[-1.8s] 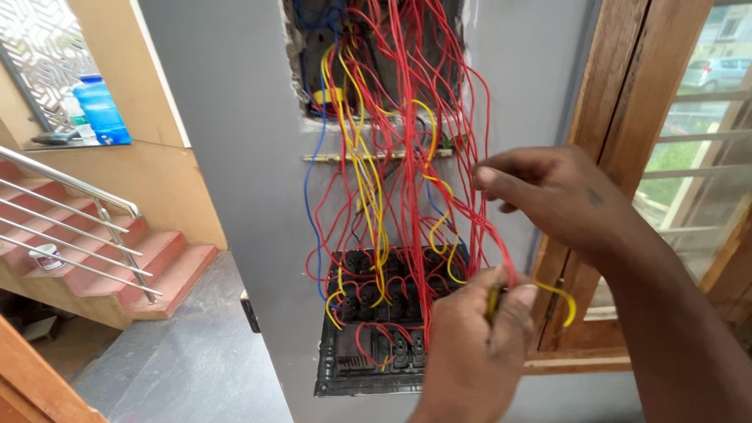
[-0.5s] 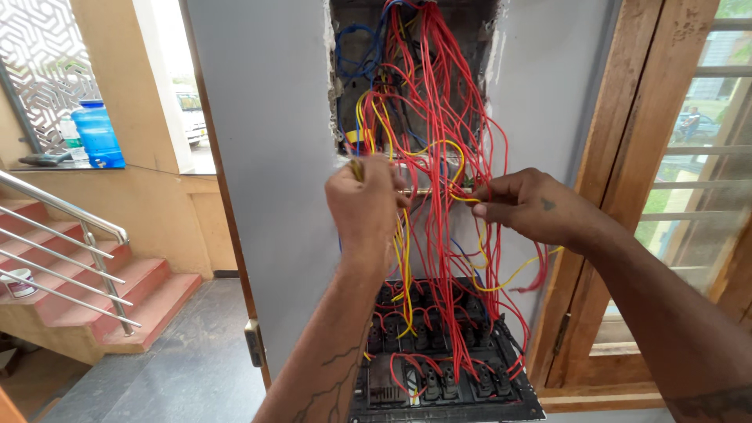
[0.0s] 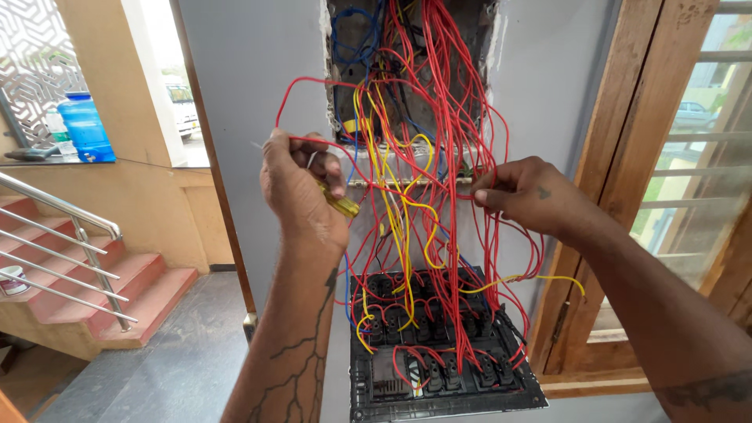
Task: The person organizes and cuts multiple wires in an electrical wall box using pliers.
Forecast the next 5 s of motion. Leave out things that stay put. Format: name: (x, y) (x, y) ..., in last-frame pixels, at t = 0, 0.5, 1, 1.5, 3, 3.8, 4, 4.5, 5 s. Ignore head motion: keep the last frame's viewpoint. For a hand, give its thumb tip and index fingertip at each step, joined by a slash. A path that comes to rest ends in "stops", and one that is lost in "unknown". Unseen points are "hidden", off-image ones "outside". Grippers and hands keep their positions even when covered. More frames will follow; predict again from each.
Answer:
yellow tester screwdriver: (336, 201) (374, 231) (409, 259) (390, 178) (385, 224) (427, 222) (440, 225) (373, 217) (398, 232)
bundle of red wires: (282, 129) (417, 186) (432, 183) (414, 153) (346, 165) (387, 152) (404, 154) (346, 164) (380, 177)
long yellow wire: (432, 223) (432, 223) (432, 223) (429, 209) (398, 191) (432, 179) (448, 183) (374, 175) (403, 187)
left hand: (280, 131)/(303, 144) (446, 186)/(419, 222) (449, 189)/(446, 192) (424, 158)/(424, 180) (353, 154)/(357, 165) (384, 141)/(397, 154) (403, 132)/(410, 153) (327, 128)/(341, 148) (362, 138)/(372, 157)
right hand: (481, 196)/(480, 199) (471, 210)/(460, 204) (467, 204)/(473, 205) (474, 208)/(468, 205) (449, 200)/(455, 209) (480, 204)/(461, 193) (453, 199)/(450, 206) (466, 205)/(473, 214) (484, 223)/(500, 260)

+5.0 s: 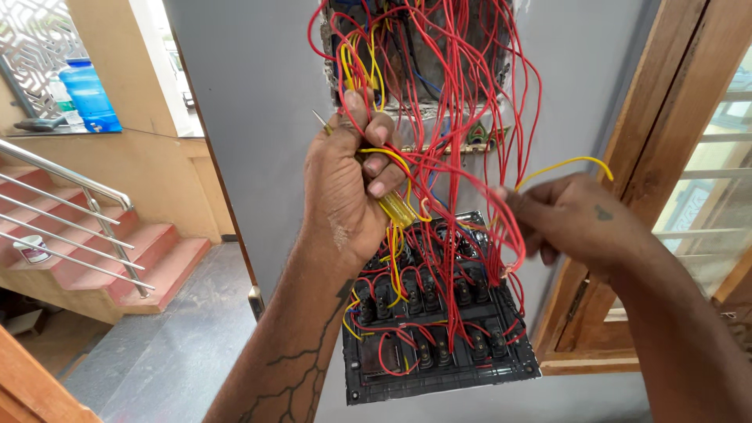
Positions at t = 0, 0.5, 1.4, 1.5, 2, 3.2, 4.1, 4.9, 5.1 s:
yellow tester screwdriver: (392, 207) (378, 219) (259, 302) (274, 306) hidden (291, 359) (212, 280) (256, 374) (289, 364)
bundle of red wires: (370, 141) (360, 155) (228, 150) (258, 148) (347, 194) (291, 229) (188, 148) (287, 240) (307, 258)
long yellow wire: (388, 153) (372, 168) (410, 173) (409, 168) (425, 159) (363, 228) outside (386, 251) (359, 241)
left hand: (347, 92)/(360, 116) (342, 123)/(350, 127) (217, 151)/(282, 174) (250, 155)/(308, 177) (404, 205)/(403, 184) (322, 239)/(341, 283) (165, 148)/(230, 172) (301, 232)/(347, 273) (346, 249)/(343, 291)
right hand: (497, 194)/(515, 236) (477, 188)/(473, 209) (424, 246)/(435, 221) (407, 215)/(422, 183) (433, 167)/(441, 172) (464, 277)/(449, 275) outside (355, 318)/(392, 276) (328, 361)/(369, 283)

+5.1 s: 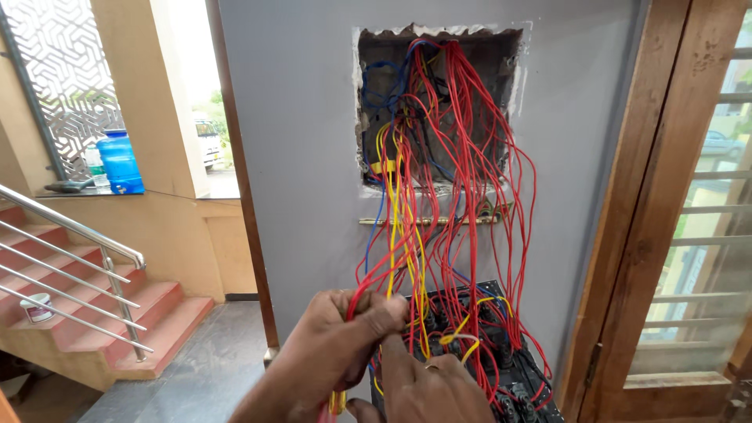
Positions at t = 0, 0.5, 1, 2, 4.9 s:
yellow tester screwdriver: (337, 401) (353, 361) (340, 386) hidden (463, 191)
bundle of red wires: (353, 305) (321, 216) (321, 243) (544, 279) (559, 253)
long yellow wire: (390, 294) (330, 233) (327, 254) (541, 272) (567, 272)
left hand: (386, 298)/(382, 336) (308, 229)/(332, 263) (314, 252)/(317, 302) (588, 302)/(577, 328) (545, 253)/(532, 240)
right hand: (360, 408)/(396, 334) (418, 384)/(419, 363) (486, 383)/(484, 372) (537, 210)/(506, 224) unknown

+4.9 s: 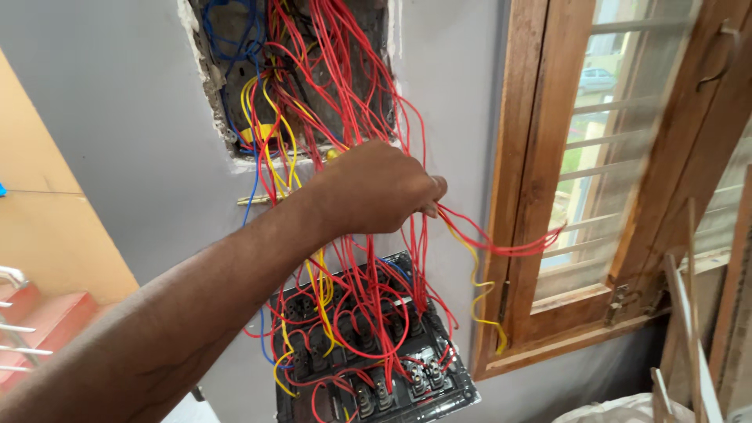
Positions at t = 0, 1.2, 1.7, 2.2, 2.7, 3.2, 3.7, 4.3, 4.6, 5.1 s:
red-handled pliers: hidden (524, 276) (521, 289) (519, 307) (505, 313) (500, 313) (503, 315) (516, 327) (519, 333) (500, 338)
yellow tester screwdriver: (333, 156) hidden (390, 217) (422, 230) (398, 247) (486, 257) (399, 269) (390, 256) (401, 281) (365, 295)
bundle of red wires: (444, 211) (499, 185) (507, 194) (540, 247) (525, 256) (518, 258) (526, 267) (503, 278) (534, 284) (519, 292)
long yellow wire: (454, 230) (505, 204) (507, 219) (544, 261) (528, 260) (521, 272) (529, 274) (507, 286) (538, 297) (523, 302)
left hand: (429, 213)/(417, 201) (492, 196)/(481, 202) (489, 208)/(474, 202) (494, 258)/(489, 259) (493, 270)/(479, 272) (492, 272)/(476, 281) (501, 276)/(484, 271) (495, 284)/(483, 277) (493, 293)/(490, 283) (481, 302)/(482, 292)

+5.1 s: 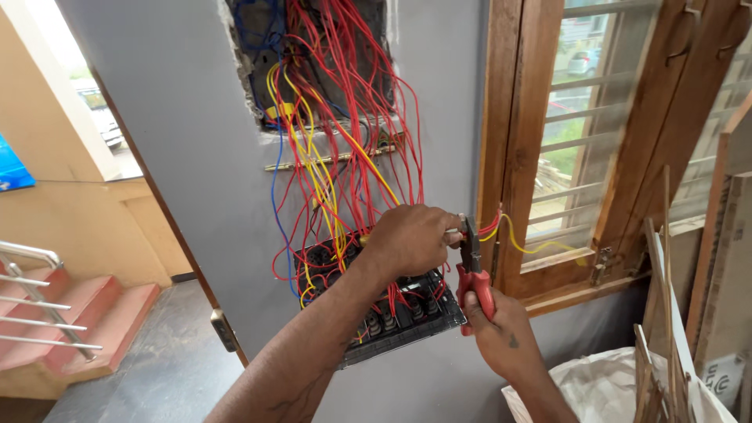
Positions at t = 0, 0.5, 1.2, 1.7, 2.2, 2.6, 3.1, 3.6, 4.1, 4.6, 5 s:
red-handled pliers: (472, 274) (487, 266) (480, 265) (483, 259) (486, 260) (483, 259) (483, 259) (507, 256) (478, 249) stops
yellow tester screwdriver: (365, 240) (382, 244) (381, 248) (393, 252) (391, 252) (390, 255) (392, 256) hidden hidden hidden hidden
bundle of red wires: (482, 231) (478, 227) (469, 232) (475, 216) (474, 222) (468, 215) (472, 214) (470, 207) (444, 214) (450, 213) (447, 208)
long yellow wire: (484, 239) (479, 232) (471, 236) (477, 221) (476, 227) (471, 220) (473, 219) (476, 211) (389, 195) (455, 220) (452, 211)
left hand: (453, 239)/(455, 234) (463, 234)/(463, 231) (456, 236)/(462, 231) (464, 222)/(464, 226) (462, 228)/(463, 230) (460, 223)/(461, 225) (463, 220)/(465, 225) (468, 211)/(470, 213) (456, 222)/(449, 230) (440, 223)/(442, 219) (447, 216)/(437, 219)
right hand: (470, 292)/(468, 309) (475, 282)/(468, 294) (466, 279)/(465, 296) (478, 271)/(469, 293) (472, 266)/(465, 276) (473, 272)/(460, 282) (477, 271)/(469, 288) (496, 278)/(479, 270) (478, 269)/(479, 253) (470, 269)/(462, 281) (470, 269)/(466, 302)

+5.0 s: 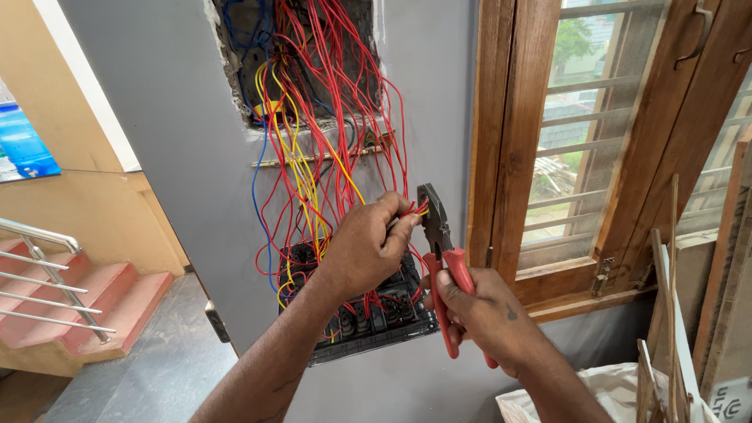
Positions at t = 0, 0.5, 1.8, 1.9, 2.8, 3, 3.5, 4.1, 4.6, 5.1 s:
red-handled pliers: (443, 253) (436, 253) (449, 248) (441, 245) (485, 181) (466, 179) (460, 193) (477, 195) (454, 214) (432, 224)
bundle of red wires: (416, 209) (408, 208) (405, 226) (394, 228) (405, 205) (409, 207) (398, 214) (405, 222) (398, 195) (388, 198)
long yellow wire: (421, 213) (352, 196) (406, 228) (397, 228) (412, 207) (414, 211) (404, 221) (410, 226) (409, 204) (390, 218)
left hand: (414, 218)/(407, 220) (408, 217)/(400, 222) (436, 253)/(396, 241) (422, 237)/(392, 243) (406, 219)/(399, 206) (396, 239)/(395, 211) (389, 246)/(385, 188) (403, 232)/(405, 220) (396, 205)/(397, 196) (381, 193)/(380, 206)
right hand: (438, 273)/(434, 306) (433, 279)/(439, 306) (453, 276)/(477, 281) (448, 272)/(477, 280) (425, 223)/(435, 210) (405, 219)/(419, 208) (401, 235)/(418, 202) (422, 213)/(433, 211) (441, 232)/(424, 231) (432, 252)/(423, 243)

